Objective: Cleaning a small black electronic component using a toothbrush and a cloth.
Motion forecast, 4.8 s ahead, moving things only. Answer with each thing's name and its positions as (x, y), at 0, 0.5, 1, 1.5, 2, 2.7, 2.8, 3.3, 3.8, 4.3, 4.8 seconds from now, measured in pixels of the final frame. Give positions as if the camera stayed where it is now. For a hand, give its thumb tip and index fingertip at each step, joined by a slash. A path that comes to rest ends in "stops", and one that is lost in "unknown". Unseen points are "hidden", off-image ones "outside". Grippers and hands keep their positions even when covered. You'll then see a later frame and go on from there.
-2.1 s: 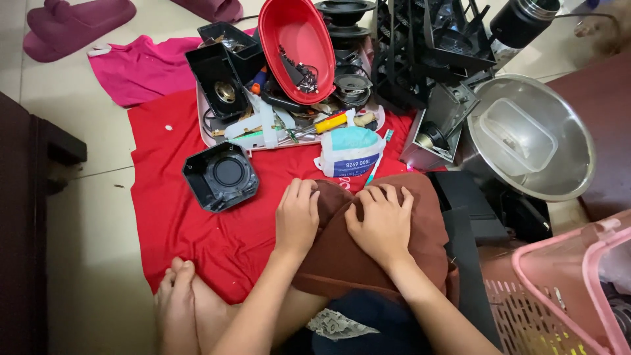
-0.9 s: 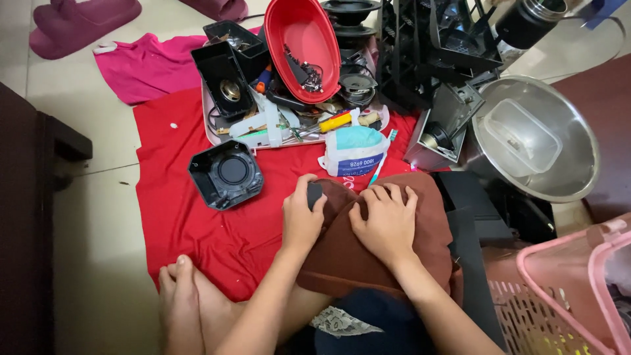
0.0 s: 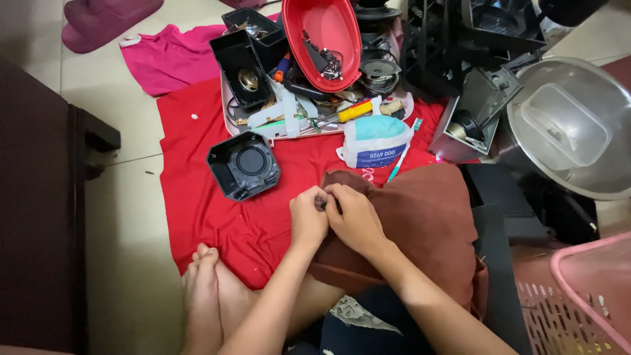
black octagonal speaker housing: (244, 167) (244, 167) (242, 169) (270, 184) (276, 173) stops
small dark and yellow scrubbing pad: (322, 202) (326, 195) (343, 206) (310, 209) (303, 206) (292, 203) (290, 202) (287, 205) (280, 208) stops
left hand: (329, 202)/(330, 203) (331, 202)/(321, 188) (254, 188)/(237, 174) (270, 223)/(252, 198) (281, 217)/(268, 198) (279, 229)/(275, 213) (281, 228)/(275, 212) (281, 227)/(275, 213) (281, 225)/(277, 213) stops
right hand: (329, 200)/(324, 195) (329, 193)/(327, 199) (320, 198)/(326, 199) (305, 214)/(309, 205) (301, 216)/(304, 207) (300, 223)/(292, 200) (296, 220)/(287, 196) (311, 214)/(297, 202) (294, 222)/(278, 209) (301, 212)/(291, 207) (299, 215)/(290, 213)

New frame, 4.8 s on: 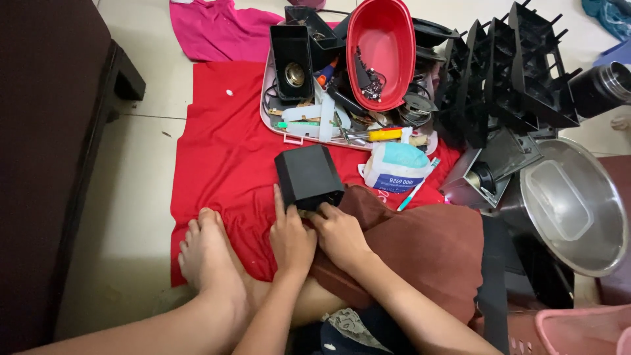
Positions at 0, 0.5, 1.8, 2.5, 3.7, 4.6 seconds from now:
black octagonal speaker housing: (309, 177) (309, 179) (309, 180) (310, 180) (319, 183) (331, 199)
left hand: (299, 223)/(298, 212) (300, 226)/(298, 213) (300, 228)/(297, 210) (300, 225)/(297, 211) (295, 197)/(301, 176) (345, 195)/(316, 156)
right hand: (319, 223)/(310, 218) (318, 224)/(313, 221) (318, 223)/(312, 219) (318, 222)/(312, 217) (310, 233)/(309, 222) (316, 236)/(315, 239)

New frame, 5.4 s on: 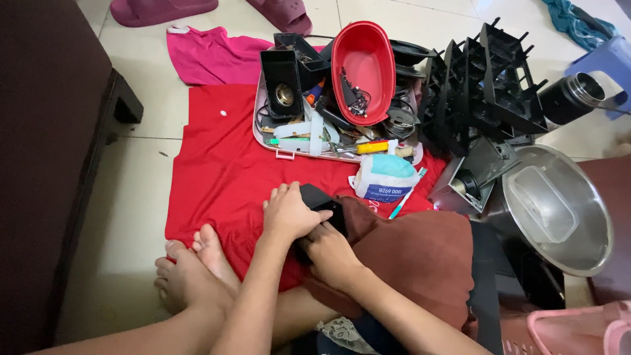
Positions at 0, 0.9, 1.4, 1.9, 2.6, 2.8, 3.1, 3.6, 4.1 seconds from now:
black octagonal speaker housing: (319, 212) (310, 224) (315, 231) (315, 232) (302, 232) (307, 232) (313, 231) stops
left hand: (329, 214)/(297, 186) (307, 208)/(284, 191) (311, 215)/(288, 197) (309, 217)/(287, 196) (293, 216)/(273, 197) (298, 217)/(281, 196) (302, 217)/(289, 197) stops
right hand: (315, 262)/(309, 245) (320, 258)/(313, 251) (329, 267)/(321, 260) (327, 267)/(320, 259) (311, 274)/(308, 263) (307, 278)/(307, 263) (308, 276)/(306, 265) (312, 279)/(307, 271) (320, 276)/(313, 271)

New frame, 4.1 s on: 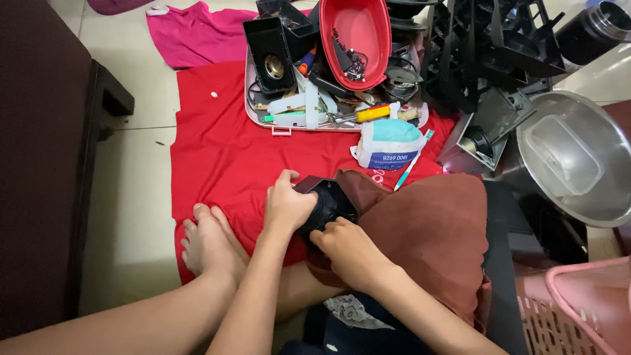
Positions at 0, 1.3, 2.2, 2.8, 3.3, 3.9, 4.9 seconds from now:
left hand: (309, 194)/(296, 178) (314, 203)/(299, 184) (323, 200)/(305, 182) (326, 171)/(304, 180) stops
right hand: (331, 251)/(323, 246) (326, 265)/(317, 243) (338, 243)/(336, 249) (303, 220)/(295, 215) (306, 216)/(301, 223) stops

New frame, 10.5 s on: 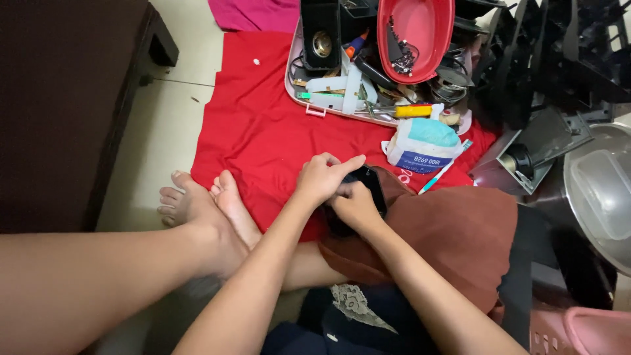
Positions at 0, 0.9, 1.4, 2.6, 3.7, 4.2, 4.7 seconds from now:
right hand: (330, 201)/(328, 205) (335, 202)/(330, 204) (344, 192)/(338, 190) (336, 190)/(329, 194) (346, 185)/(341, 189) (349, 189)/(343, 194) (345, 190)/(336, 193)

